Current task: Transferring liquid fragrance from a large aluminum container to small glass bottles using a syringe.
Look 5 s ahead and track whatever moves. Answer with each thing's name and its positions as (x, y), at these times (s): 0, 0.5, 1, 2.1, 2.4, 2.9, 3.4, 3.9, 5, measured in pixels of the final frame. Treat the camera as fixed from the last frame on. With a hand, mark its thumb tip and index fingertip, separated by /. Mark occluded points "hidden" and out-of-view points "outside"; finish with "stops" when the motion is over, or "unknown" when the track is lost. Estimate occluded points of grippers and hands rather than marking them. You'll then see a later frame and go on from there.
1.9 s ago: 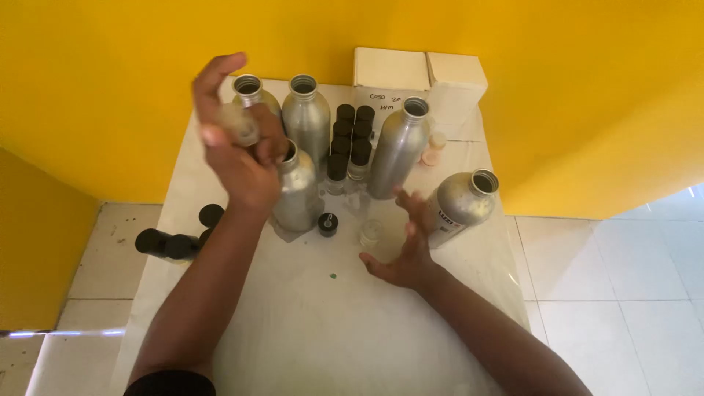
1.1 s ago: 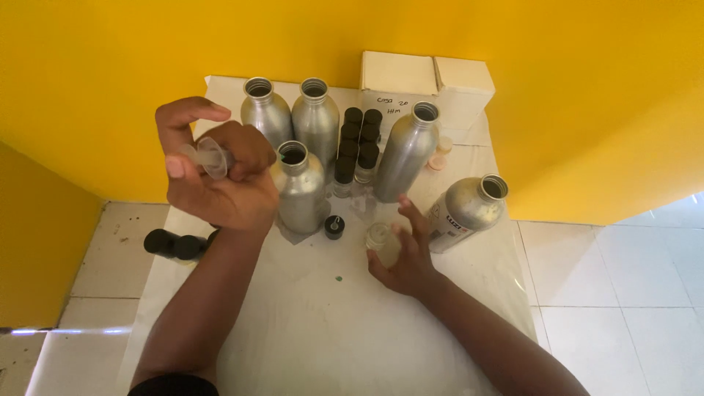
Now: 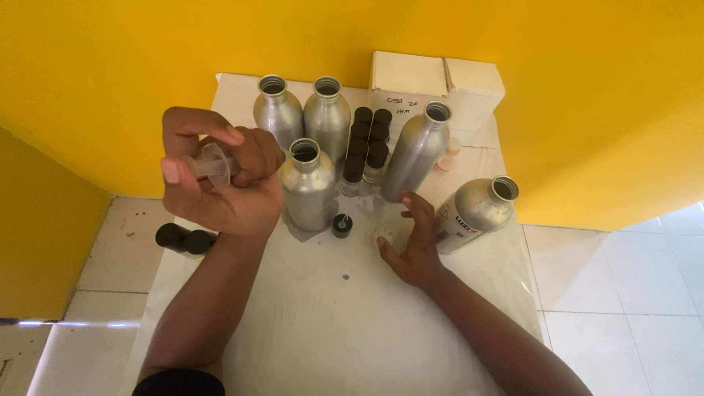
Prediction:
clear plastic syringe: (218, 166) (214, 164) (219, 250) (315, 184) (320, 190) (343, 199) (341, 198) (335, 190) (288, 124)
left hand: (165, 174)/(228, 142) (164, 163)/(223, 143) (247, 320)/(255, 293) (270, 155)/(331, 188) (286, 163)/(333, 193) (322, 173)/(360, 205) (323, 171)/(356, 199) (317, 169)/(351, 182) (276, 113)/(302, 111)
right hand: (382, 237)/(404, 199) (379, 239)/(400, 199) (374, 245)/(395, 198) (365, 248)/(377, 232) (367, 249)/(378, 235) (366, 252)/(376, 235) (365, 257)/(374, 241) stops

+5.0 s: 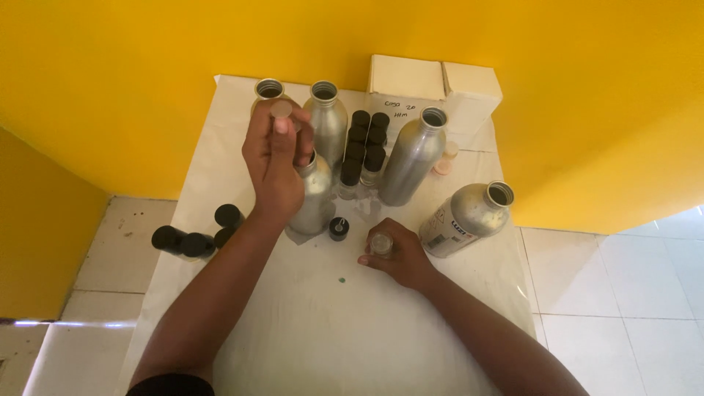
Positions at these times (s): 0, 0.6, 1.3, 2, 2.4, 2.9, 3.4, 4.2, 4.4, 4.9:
clear plastic syringe: (289, 128) (285, 117) (285, 118) (276, 130) (207, 200) (204, 179) (308, 203) (339, 192) stops
left hand: (277, 116)/(302, 115) (275, 107)/(302, 91) (273, 105)/(301, 83) (255, 118)/(293, 98) (147, 238)/(223, 181) (143, 187)/(217, 164) (279, 197)/(308, 215) (324, 165)/(346, 205) stops
right hand: (359, 261)/(370, 245) (362, 266)/(373, 248) (361, 269)/(371, 251) (360, 263)/(369, 248) (362, 263)/(372, 246) (362, 262)/(372, 244) (366, 246)/(374, 231) (365, 243)/(373, 234) stops

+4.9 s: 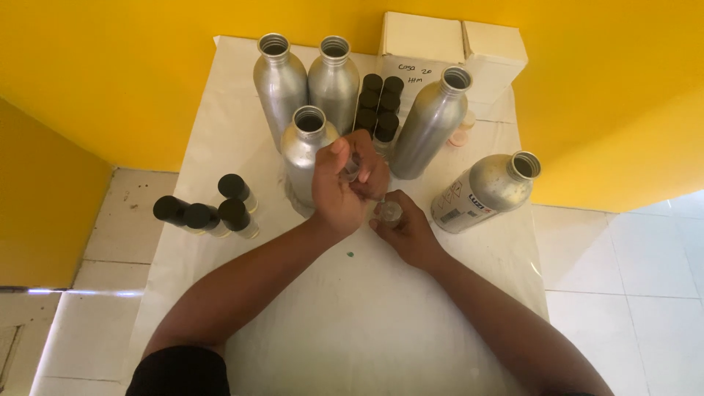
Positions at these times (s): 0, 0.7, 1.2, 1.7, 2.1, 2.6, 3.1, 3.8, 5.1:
clear plastic syringe: (351, 166) (303, 146) (267, 81) (295, 82) (286, 75) (277, 79) (273, 79) (293, 83) (287, 83)
small open glass bottle: (388, 213) (394, 214) (392, 215) (388, 216) (388, 216) (386, 215) (396, 220) (394, 212) (407, 241)
left hand: (337, 135)/(359, 179) (279, 155)/(320, 135) (250, 70)/(261, 51) (280, 59)/(304, 57) (271, 64)/(305, 50) (264, 64)/(293, 41) (254, 65)/(285, 32) (279, 58)/(318, 81) (310, 67)/(317, 93)
right hand: (371, 222)/(380, 213) (372, 220)/(379, 213) (375, 227)/(380, 215) (373, 227)/(379, 215) (374, 228)/(379, 214) (372, 228)/(377, 214) (372, 223)/(381, 214) (375, 218)/(386, 203) (381, 253)/(395, 237)

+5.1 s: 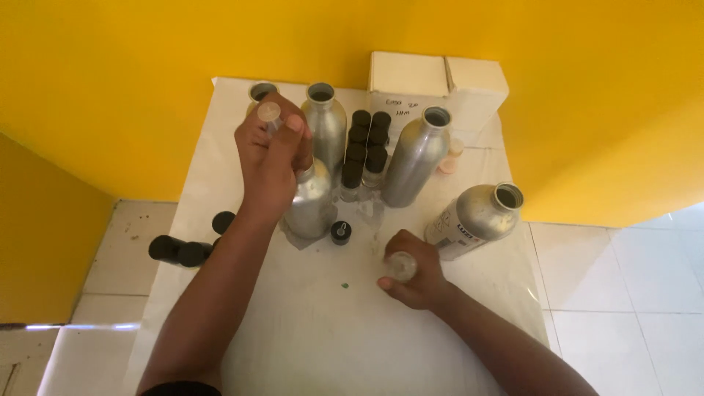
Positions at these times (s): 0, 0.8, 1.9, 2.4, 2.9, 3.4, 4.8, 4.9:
clear plastic syringe: (276, 128) (278, 130) (284, 128) (239, 153) (174, 226) (283, 192) (331, 191) (331, 190)
small open glass bottle: (399, 266) (381, 254) (378, 275) (385, 252) (396, 248) (383, 241) stops
left hand: (296, 113)/(305, 134) (298, 114)/(307, 136) (299, 116)/(311, 138) (220, 205)/(248, 124) (53, 265)/(218, 240) (246, 177)/(302, 207) (311, 166)/(343, 200) (311, 166)/(343, 198)
right hand: (374, 279)/(388, 262) (362, 262)/(373, 256) (359, 294)/(367, 271) (365, 263)/(375, 247) (377, 255)/(385, 235) (367, 251)/(374, 236) stops

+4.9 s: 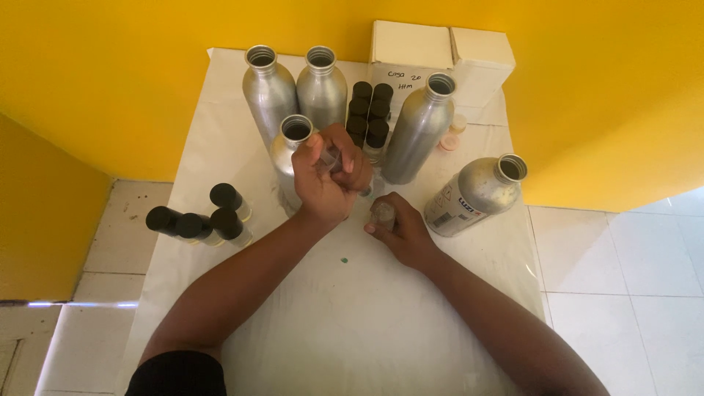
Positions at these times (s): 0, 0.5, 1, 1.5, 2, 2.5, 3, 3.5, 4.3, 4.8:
clear plastic syringe: (330, 160) (331, 158) (226, 139) (238, 86) (290, 92) (277, 91) (276, 94) (273, 95) (184, 136) (154, 161)
left hand: (310, 134)/(343, 168) (315, 133)/(341, 158) (222, 142)/(198, 117) (208, 65)/(237, 55) (283, 80)/(308, 63) (265, 76)/(294, 53) (272, 85)/(295, 58) (263, 85)/(290, 56) (111, 147)/(202, 108) (85, 196)/(172, 148)

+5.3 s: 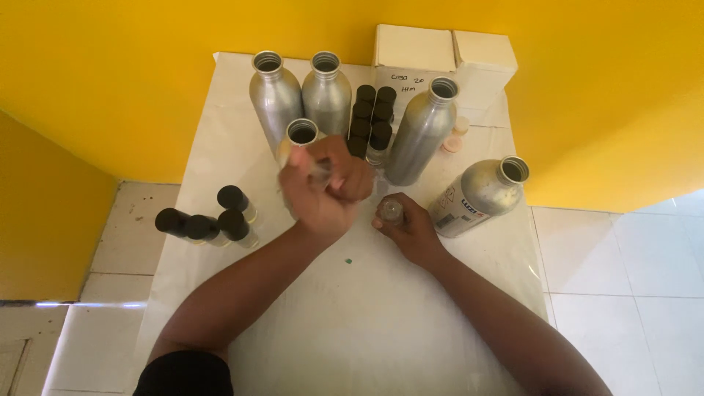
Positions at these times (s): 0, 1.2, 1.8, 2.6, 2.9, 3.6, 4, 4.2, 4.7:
clear plastic syringe: (319, 171) (339, 169) (341, 173) (207, 118) (267, 82) (281, 89) (278, 89) (276, 89) (251, 104)
left hand: (279, 155)/(325, 188) (322, 139)/(346, 180) (326, 142)/(349, 185) (194, 130)/(177, 97) (246, 66)/(255, 54) (269, 75)/(301, 68) (263, 75)/(293, 48) (262, 75)/(290, 43) (232, 125)/(271, 85)
right hand: (375, 217)/(381, 209) (373, 226)/(381, 215) (373, 228)/(380, 217) (372, 235)/(379, 219) stops

